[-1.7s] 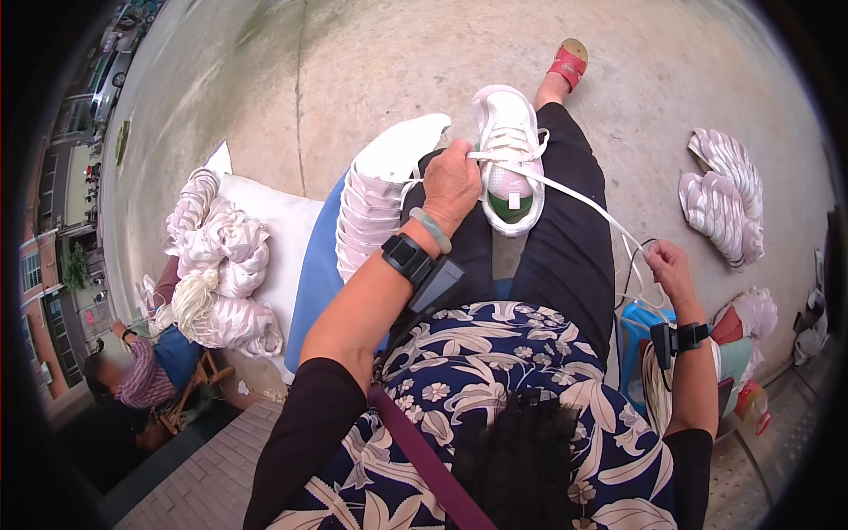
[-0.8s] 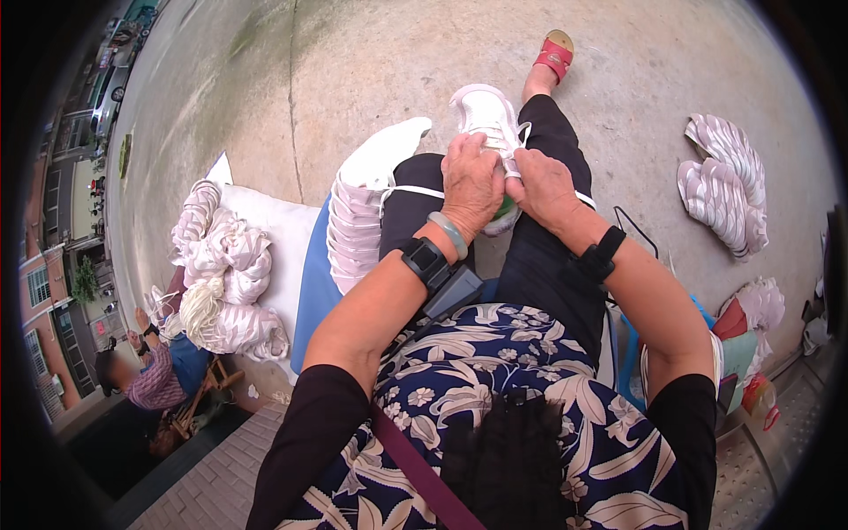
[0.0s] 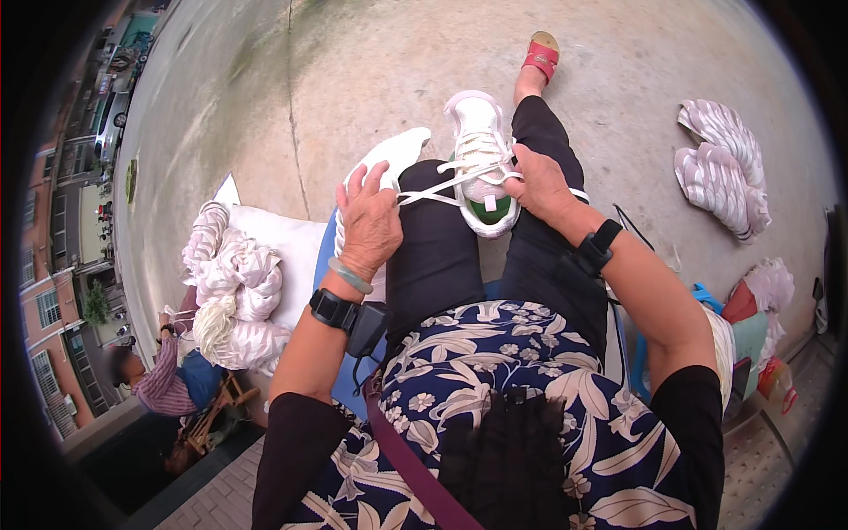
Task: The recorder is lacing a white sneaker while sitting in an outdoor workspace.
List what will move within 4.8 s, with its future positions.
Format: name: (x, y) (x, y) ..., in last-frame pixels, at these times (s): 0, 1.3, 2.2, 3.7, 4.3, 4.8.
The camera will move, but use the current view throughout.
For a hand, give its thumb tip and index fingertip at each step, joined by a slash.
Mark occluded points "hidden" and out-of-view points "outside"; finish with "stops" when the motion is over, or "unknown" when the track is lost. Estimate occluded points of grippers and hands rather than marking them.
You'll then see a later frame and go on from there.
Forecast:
left hand: (390, 206)/(391, 207) (451, 204)/(447, 202) (405, 202)/(404, 191) (486, 182)/(489, 183) (432, 163)/(435, 163) (447, 199)/(450, 208)
right hand: (509, 180)/(516, 162) (501, 171)/(502, 153) (556, 176)/(556, 171) (520, 157)/(518, 164) (511, 163)/(513, 168) (511, 158)/(521, 165)

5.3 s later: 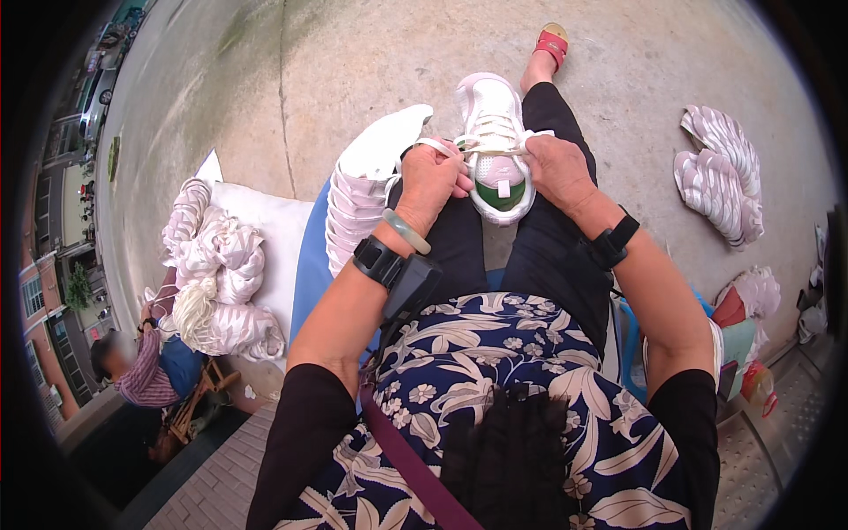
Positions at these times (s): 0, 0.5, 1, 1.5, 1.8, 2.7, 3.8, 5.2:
left hand: (460, 155)/(461, 157) (462, 161)/(463, 163) (462, 147)/(466, 157) (468, 143)/(470, 156) (475, 145)/(472, 149) (467, 151)/(472, 161) (512, 168)/(514, 174) (365, 159)/(368, 154)
right hand: (528, 153)/(536, 155) (519, 157)/(528, 158) (487, 172)/(498, 182) (482, 166)/(486, 174) (490, 166)/(489, 169) (582, 216)/(585, 225) (519, 154)/(524, 162) (561, 143)/(553, 137)

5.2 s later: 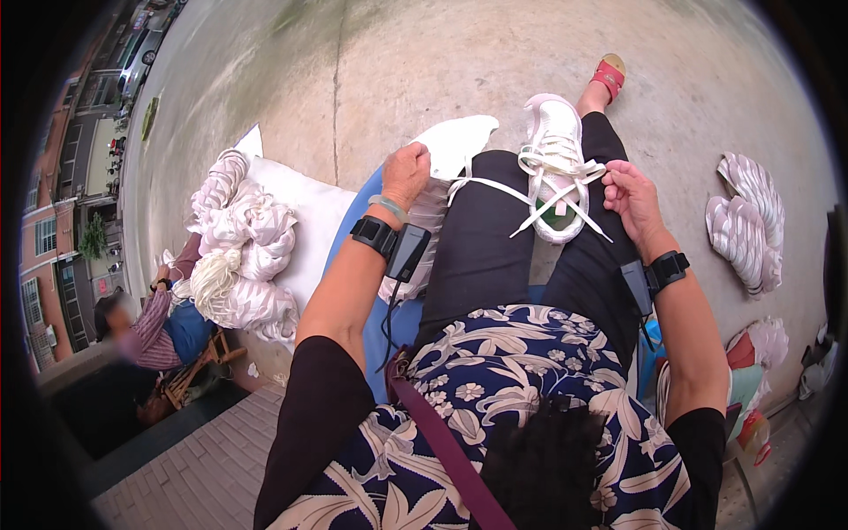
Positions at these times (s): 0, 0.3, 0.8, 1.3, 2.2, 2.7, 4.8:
left hand: (425, 158)/(428, 154) (410, 154)/(400, 150) (549, 189)/(551, 191) (692, 333)/(696, 331) (693, 398)/(720, 403) (705, 404)/(721, 388) (647, 301)/(650, 300)
right hand: (614, 172)/(608, 167) (612, 172)/(606, 168) (637, 134)/(618, 137) (489, 437)/(499, 422) unknown

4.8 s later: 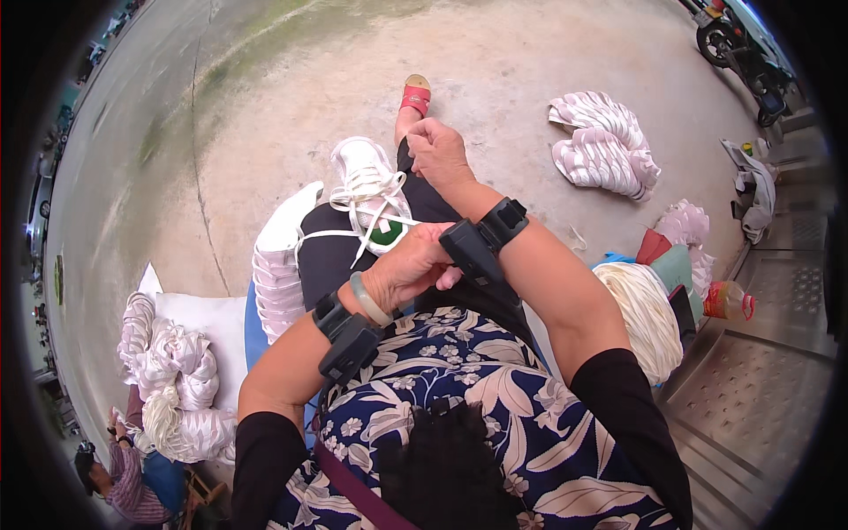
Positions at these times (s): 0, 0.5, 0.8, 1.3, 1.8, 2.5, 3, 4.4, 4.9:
left hand: (466, 250)/(471, 248) (450, 260)/(461, 243) (450, 256)/(468, 239) (494, 292)/(476, 252) (522, 298)/(480, 265) (398, 225)/(380, 248) (311, 121)/(309, 149) (37, 250)/(66, 196) (67, 192)/(113, 151)
right hand: (411, 129)/(409, 135) (377, 105)/(370, 111) (366, 56)/(344, 71) outside outside (349, 105)/(342, 118) (297, 227)/(302, 234) (223, 330)/(216, 318) (206, 331)/(208, 314)

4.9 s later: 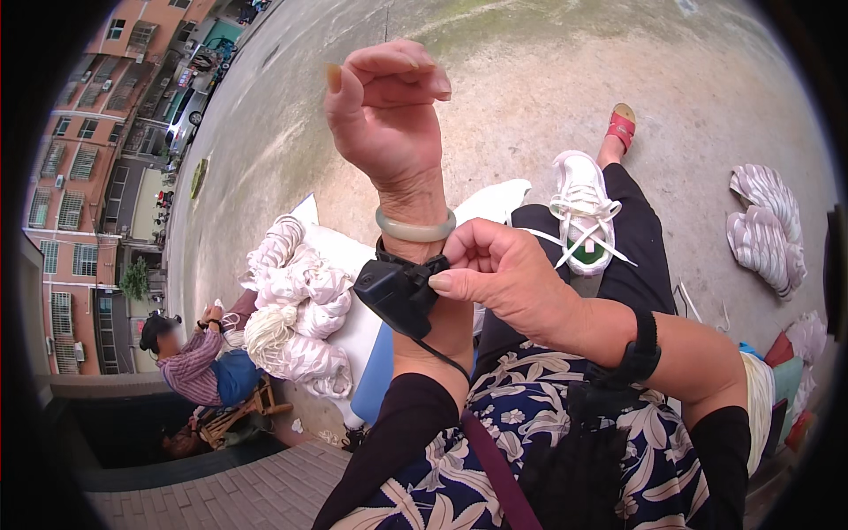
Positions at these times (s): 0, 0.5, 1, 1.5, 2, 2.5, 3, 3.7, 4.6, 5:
left hand: (317, 78)/(399, 65) (359, 67)/(434, 66) (388, 63)/(454, 68) (403, 62)/(457, 70) (346, 60)/(398, 61) (383, 51)/(475, 56) (527, 199)/(516, 194) (482, 229)/(484, 223) (452, 225)/(454, 210) (461, 221)/(464, 209)
right hand: (438, 282)/(442, 265) (452, 269)/(460, 269) (458, 268)/(461, 266) (451, 272)/(471, 259) (484, 262)/(477, 267) (490, 272)/(493, 267) (614, 236)/(614, 242) (679, 224)/(679, 231) (673, 250)/(672, 257) (683, 270)/(682, 277)

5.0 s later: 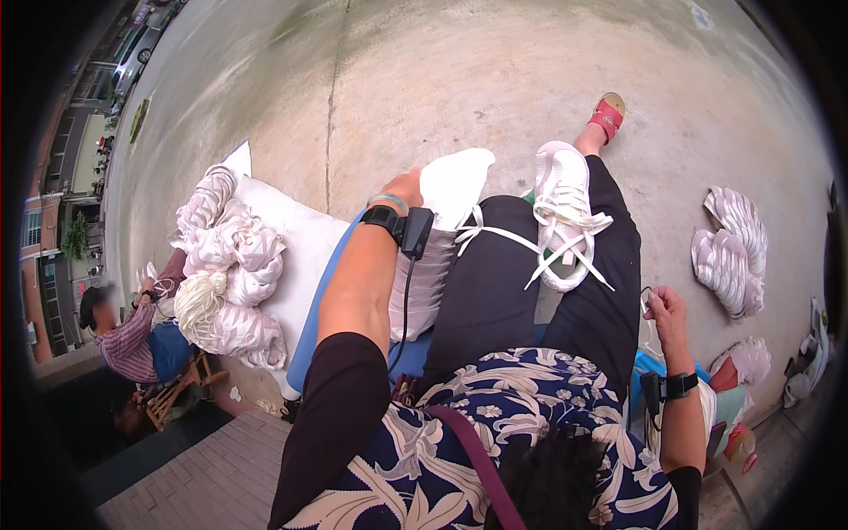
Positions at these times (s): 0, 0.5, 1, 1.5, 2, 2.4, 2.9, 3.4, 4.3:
white laced sneaker: (563, 215) (563, 215) (563, 215) (563, 215) (560, 212) (556, 212) (582, 222) hidden hidden
white and pink unlaced shoe upper: (453, 185) (463, 193) (431, 180) (470, 190) (456, 184) (489, 198) (551, 218) (555, 207) (548, 220)
left hand: (413, 193)/(418, 178) (433, 186)/(434, 171) (377, 170)/(371, 180) (416, 195)/(408, 208) (415, 250)/(412, 219) (499, 277)/(497, 237) (550, 298)/(543, 278) (554, 288)/(567, 269) (544, 300)/(562, 283)
right hand: (653, 293)/(650, 298) (647, 302)/(645, 307) (646, 283)/(644, 286) (594, 273)/(602, 265) (562, 290)/(569, 279) (559, 286)/(575, 276) (567, 276)/(572, 268) (611, 231)/(610, 223) (542, 177)/(559, 152)

